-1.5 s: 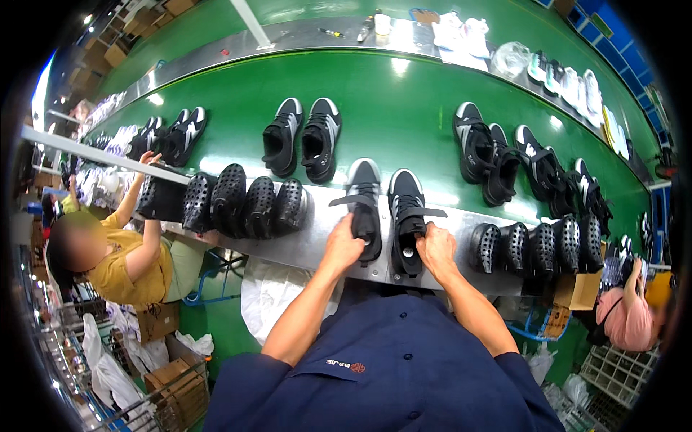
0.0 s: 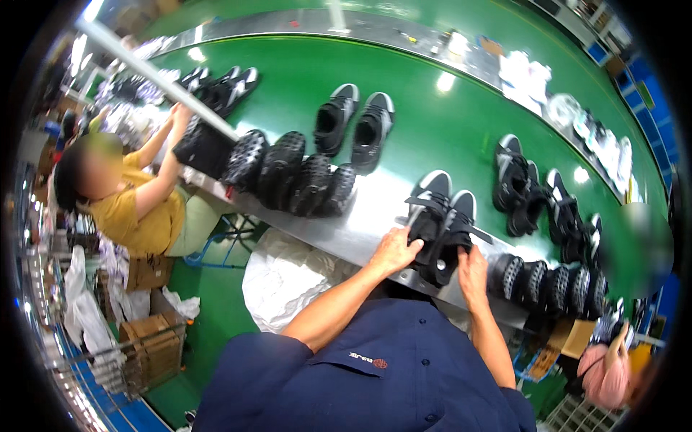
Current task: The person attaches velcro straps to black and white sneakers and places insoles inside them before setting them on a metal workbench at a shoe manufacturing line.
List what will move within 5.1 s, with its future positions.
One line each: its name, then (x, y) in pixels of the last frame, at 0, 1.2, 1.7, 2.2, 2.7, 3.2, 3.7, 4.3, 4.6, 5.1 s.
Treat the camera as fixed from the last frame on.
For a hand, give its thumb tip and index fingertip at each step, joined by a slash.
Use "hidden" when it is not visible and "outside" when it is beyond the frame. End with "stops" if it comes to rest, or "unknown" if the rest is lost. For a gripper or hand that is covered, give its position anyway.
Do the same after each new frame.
black and white sneaker: (428, 211) (424, 209) (427, 211) (416, 217) (410, 217) (410, 210) (405, 211) (403, 214) (398, 188) (363, 124)
black and white sneaker: (453, 238) (457, 232) (457, 232) (457, 232) (457, 232) (457, 232) (457, 232) (437, 230) (431, 207) (400, 132)
black and white sneaker: (509, 173) (509, 173) (509, 173) (509, 173) (509, 173) (509, 173) (509, 173) (509, 173) (509, 173) (489, 156)
black and white sneaker: (527, 200) (527, 200) (527, 200) (527, 200) (527, 200) (527, 200) (527, 200) (527, 200) (527, 200) (510, 179)
black perforated shoe insert: (283, 164) (401, 265) (431, 273) hidden hidden hidden hidden hidden hidden hidden
left hand: (415, 242)/(406, 235) (416, 235)/(420, 223) (415, 241)/(425, 227) (421, 228)/(424, 225) (405, 245)/(405, 208) (412, 232)/(423, 218) (413, 244)/(413, 238) (413, 288)/(429, 261) (412, 241)/(417, 229) (391, 208)/(395, 193)
right hand: (460, 252)/(466, 253) (401, 280)/(418, 278) (437, 291)/(457, 287) (418, 257)/(436, 253) (417, 241)/(431, 238) (421, 236)/(428, 235) (420, 237)/(427, 235) (441, 258)/(449, 243) (477, 248)/(489, 235) (474, 184)/(484, 178)

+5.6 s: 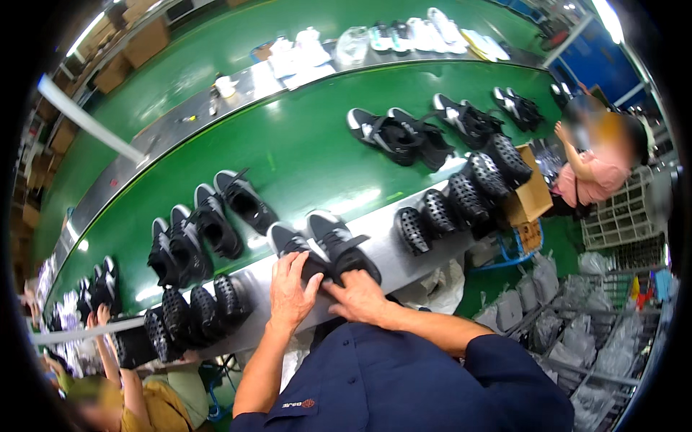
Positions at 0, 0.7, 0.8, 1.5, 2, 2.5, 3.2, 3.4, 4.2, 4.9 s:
black and white sneaker: (296, 249) (293, 254) (293, 255) (296, 261) (296, 261) (307, 251) (219, 325) (219, 325) (289, 261) (283, 258)
black and white sneaker: (343, 247) (342, 257) (342, 257) (342, 238) (346, 232) (347, 243) (336, 243) stops
black perforated shoe insert: (487, 176) (485, 175) (490, 171) (360, 256) hidden hidden hidden hidden hidden hidden
black perforated shoe insert: (176, 312) (176, 312) (176, 312) (176, 312) (176, 312) (176, 312) (174, 314) (286, 288) (348, 289) hidden
left hand: (320, 280)/(307, 255) (343, 267)/(338, 263) (344, 266)/(339, 262) (354, 246)/(353, 231) (350, 257)/(335, 227) (316, 275)/(295, 253) (195, 353)/(171, 357) (287, 332)/(257, 319) (318, 276)/(312, 263) (306, 263)/(300, 261)
right hand: (335, 306)/(336, 287) (486, 192)/(506, 191) (486, 195)/(506, 195) (364, 264)/(374, 249) (372, 249)/(372, 239) (363, 253)/(374, 241) (304, 298)/(304, 278) (287, 310)/(288, 306) (361, 300)/(379, 286) (321, 277)/(319, 270)

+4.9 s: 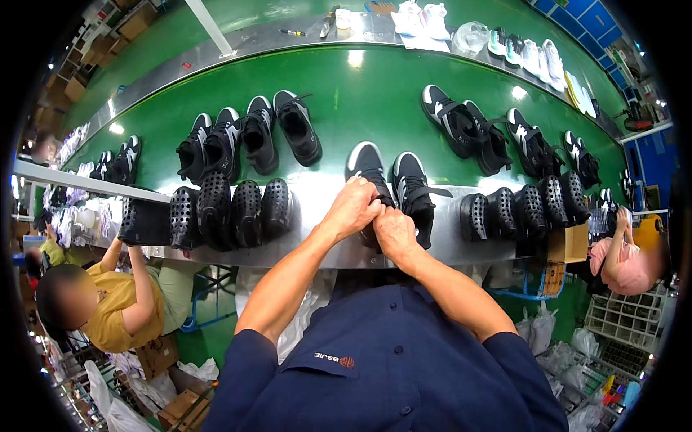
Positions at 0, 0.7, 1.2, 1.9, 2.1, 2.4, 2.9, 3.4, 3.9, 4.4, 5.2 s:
black and white sneaker: (368, 184) (369, 190) (369, 192) (329, 264) (332, 271) (329, 272) (330, 276) (334, 273) (323, 220) (322, 217) (324, 213)
left hand: (375, 203)/(369, 199) (360, 206)/(353, 182) (358, 209)/(359, 202) (313, 277)/(305, 238) (315, 280)/(312, 243) (307, 279)/(310, 240) (304, 279)/(314, 240) (303, 274)/(306, 241) (325, 246)/(309, 240) (326, 243)/(318, 242) (323, 237)/(315, 232)
right hand: (380, 224)/(381, 216) (386, 214)/(396, 207) (381, 220)/(387, 226) (357, 246)/(350, 233) (360, 264)/(361, 255) (364, 275)/(365, 265) (344, 264)/(350, 258) (335, 253)/(341, 245) (344, 238)/(352, 218) (337, 232)/(341, 225) (343, 236)/(351, 227)

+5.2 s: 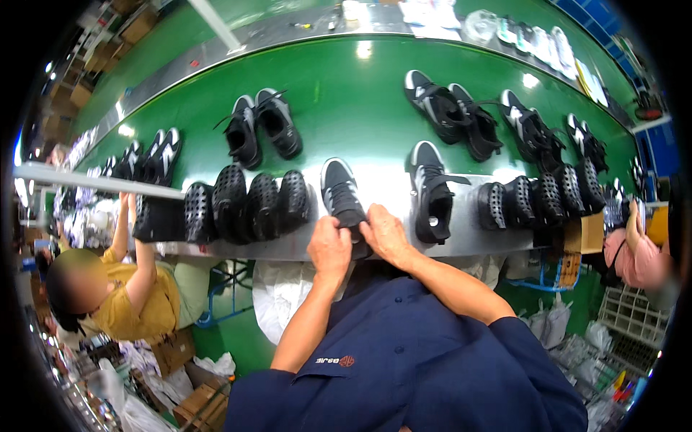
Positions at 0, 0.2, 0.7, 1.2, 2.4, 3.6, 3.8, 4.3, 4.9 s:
black and white sneaker: (344, 202) (350, 197) (363, 203) (363, 203) (363, 203) (340, 154) (310, 120) (293, 127) (293, 127)
black and white sneaker: (431, 191) (431, 191) (428, 196) (416, 197) (420, 201) (379, 158) (347, 129) (330, 128) (330, 128)
black and white sneaker: (434, 106) (434, 106) (434, 106) (434, 106) (434, 106) (434, 106) (434, 106) (408, 103) (393, 171)
black and white sneaker: (475, 122) (475, 122) (475, 122) (475, 122) (475, 122) (475, 122) (455, 112) (437, 97) (430, 182)
left hand: (343, 226)/(334, 222) (377, 235)/(371, 233) (423, 212)/(403, 221) (407, 208)/(406, 215) (413, 216)/(410, 213) (381, 197)/(371, 186) (333, 160)/(336, 140) (354, 270)/(353, 257) (419, 207)/(422, 182)
right hand: (363, 225)/(371, 216) (413, 233)/(424, 230) (406, 222)/(406, 230) (437, 211)/(434, 216) (430, 230)/(441, 223) (458, 182)/(466, 165) (461, 155)/(462, 132) (436, 138)/(427, 117) (414, 237)/(414, 229)

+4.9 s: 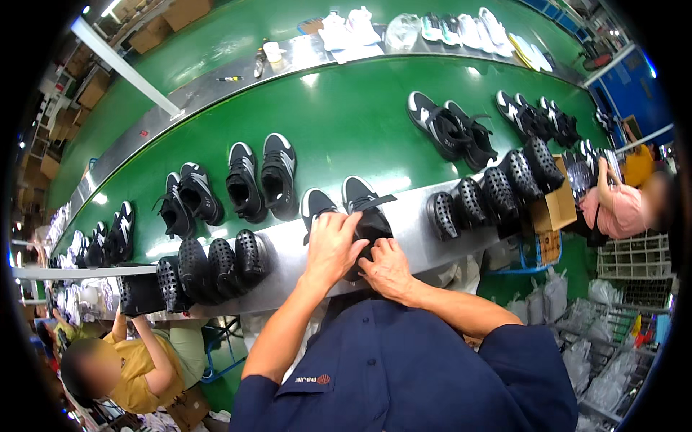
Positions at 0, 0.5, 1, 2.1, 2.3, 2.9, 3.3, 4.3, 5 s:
black and white sneaker: (322, 216) (321, 221) (325, 227) (325, 227) (328, 236) (328, 231) (328, 231) (336, 216) (318, 225)
black and white sneaker: (367, 214) (372, 227) (369, 227) (371, 214) (373, 221) stops
black perforated shoe insert: (520, 174) (521, 177) (470, 207) hidden hidden hidden hidden hidden hidden
black perforated shoe insert: (195, 266) (195, 266) (195, 266) (195, 266) (195, 266) (195, 266) (188, 257) (367, 271) hidden
left hand: (360, 241)/(356, 217) (369, 242)/(368, 235) (374, 237)/(373, 228) (370, 235)/(364, 204) (339, 266)/(319, 249) (192, 305)/(175, 307) (209, 296)/(183, 298) (342, 250)/(341, 236) (332, 236)/(331, 226)
right hand: (365, 268)/(364, 260) (518, 205)/(535, 196) (482, 229)/(497, 234) (390, 232)/(396, 226) (386, 237)/(395, 231) (389, 267)/(402, 268) (328, 263)/(332, 243) (378, 283)/(400, 271) (342, 247)/(342, 243)

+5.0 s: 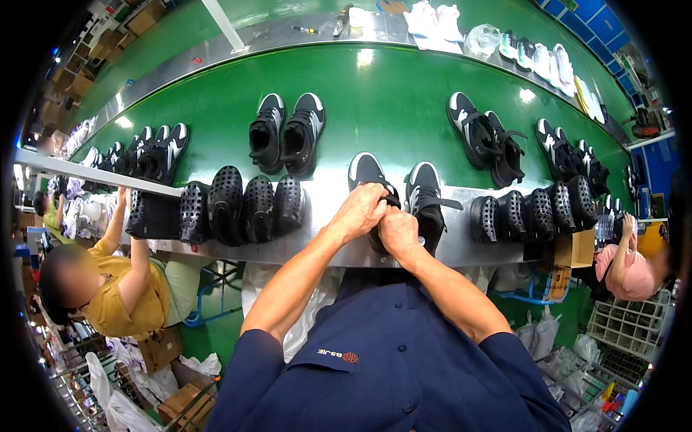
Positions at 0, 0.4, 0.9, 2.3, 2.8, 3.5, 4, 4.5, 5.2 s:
black and white sneaker: (370, 191) (369, 195) (375, 197) (341, 138) (328, 136) (313, 129) stops
black and white sneaker: (426, 205) (426, 205) (426, 205) (426, 205) (362, 137) (341, 131) stops
black and white sneaker: (470, 130) (470, 130) (470, 130) (450, 131) (407, 193) (400, 189) (400, 182) (392, 185) (392, 185)
black and white sneaker: (504, 149) (504, 149) (504, 149) (475, 134) (440, 198) (425, 206) (425, 206) (426, 203) (432, 199)
black perforated shoe insert: (561, 207) (561, 207) (561, 207) (561, 207) (561, 207) (561, 207) (562, 205) (451, 244) hidden
left hand: (382, 205)/(382, 195) (382, 211)/(386, 200) (392, 259)/(396, 237) (377, 245)/(377, 233) (369, 178)/(360, 159) (408, 232)/(407, 221) (426, 228)/(426, 219) (426, 210)/(423, 205) (430, 205)/(432, 178)
right hand: (384, 220)/(386, 217) (393, 222)/(401, 205) (434, 239)/(446, 228) (452, 160)/(460, 151) (412, 238)/(423, 232) (492, 249)/(503, 242) (556, 221)/(571, 228) (459, 254)/(472, 267) (450, 220)/(454, 215)

